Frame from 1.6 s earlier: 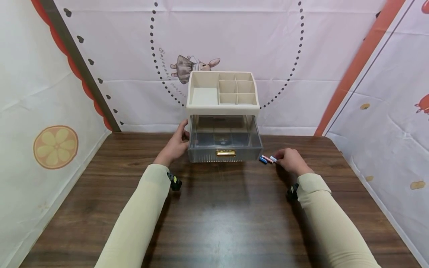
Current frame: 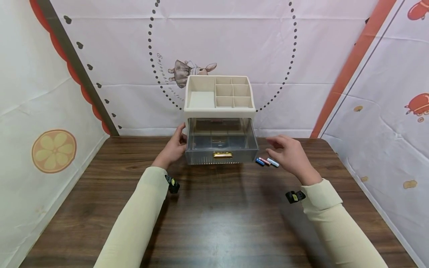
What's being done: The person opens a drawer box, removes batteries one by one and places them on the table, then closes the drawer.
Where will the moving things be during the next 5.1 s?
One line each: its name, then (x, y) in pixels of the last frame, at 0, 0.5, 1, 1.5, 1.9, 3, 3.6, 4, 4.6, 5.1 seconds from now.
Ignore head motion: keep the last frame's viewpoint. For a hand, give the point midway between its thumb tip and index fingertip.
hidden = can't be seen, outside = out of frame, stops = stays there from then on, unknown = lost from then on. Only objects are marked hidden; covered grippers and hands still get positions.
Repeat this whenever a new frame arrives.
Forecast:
clear drawer with gold handle: (222, 145) (222, 145) (222, 145) (222, 146) (220, 142) (219, 130) (219, 126) stops
left hand: (188, 132) (188, 132) (188, 132) (188, 133) (186, 134) (188, 133) (188, 132) (188, 133) (188, 132) (188, 119)
right hand: (265, 146) (258, 152) (255, 154) (255, 153) (252, 146) (247, 129) (248, 125) (247, 125) (246, 126) (239, 132)

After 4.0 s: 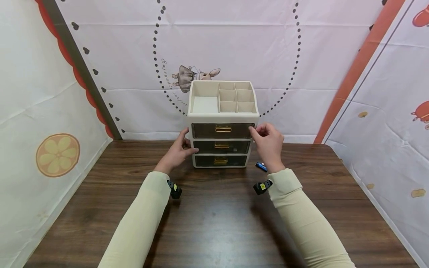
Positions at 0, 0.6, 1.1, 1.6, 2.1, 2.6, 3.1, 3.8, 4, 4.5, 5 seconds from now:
clear drawer with gold handle: (221, 147) (221, 147) (221, 147) (221, 147) (221, 147) (220, 146) (220, 146) (220, 151) (221, 151) (221, 156) (222, 161)
left hand: (191, 137) (191, 136) (192, 123) stops
right hand: (251, 130) (249, 131) (243, 137) (232, 142) (222, 145) (215, 146) (214, 144) (214, 149) (214, 151) (215, 158) (215, 169)

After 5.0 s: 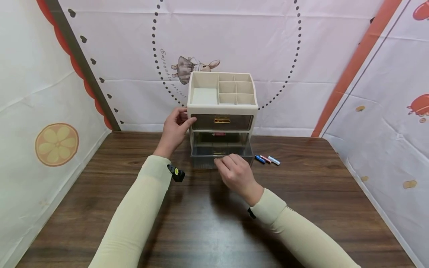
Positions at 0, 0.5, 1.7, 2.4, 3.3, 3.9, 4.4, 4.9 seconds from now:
dark red battery: (219, 135) (219, 135) (219, 135) (219, 135) (219, 135) (219, 135) (212, 159) (213, 155)
right hand: (214, 161) (215, 167) (212, 170) (213, 163) (212, 151) (211, 159) stops

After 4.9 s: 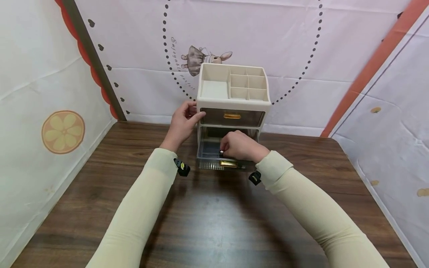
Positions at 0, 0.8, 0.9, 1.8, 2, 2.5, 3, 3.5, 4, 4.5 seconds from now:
dark red battery: (223, 153) (237, 144) (239, 144) (259, 144) (263, 145) (269, 147) (272, 151) (273, 155) (272, 156) (271, 159)
right hand: (220, 152) (232, 145) (234, 145) (255, 144) (258, 146) (264, 148) (269, 152) (270, 156) (269, 158) (268, 159)

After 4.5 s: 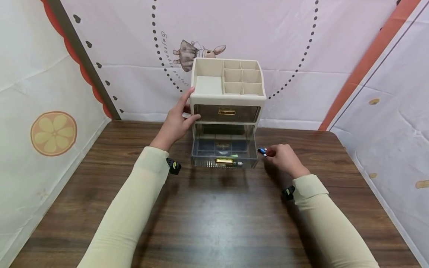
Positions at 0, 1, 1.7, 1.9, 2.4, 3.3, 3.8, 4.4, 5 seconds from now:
dark red battery: (267, 155) (264, 159) stops
right hand: (265, 156) (261, 159) (260, 160) (260, 161) (258, 164) (261, 160) stops

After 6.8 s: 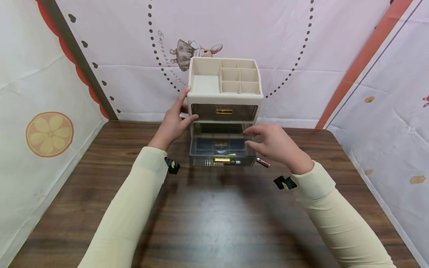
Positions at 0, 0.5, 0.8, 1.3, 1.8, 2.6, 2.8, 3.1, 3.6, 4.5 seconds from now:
green battery: (231, 155) (231, 155) (231, 155) (231, 155) (231, 155) (224, 152) (224, 152) (224, 149) (226, 144) (243, 140)
right hand: (243, 139) (234, 140) (230, 142) (226, 146) (224, 151) (220, 151) (221, 150) (221, 149) (223, 145) (238, 141)

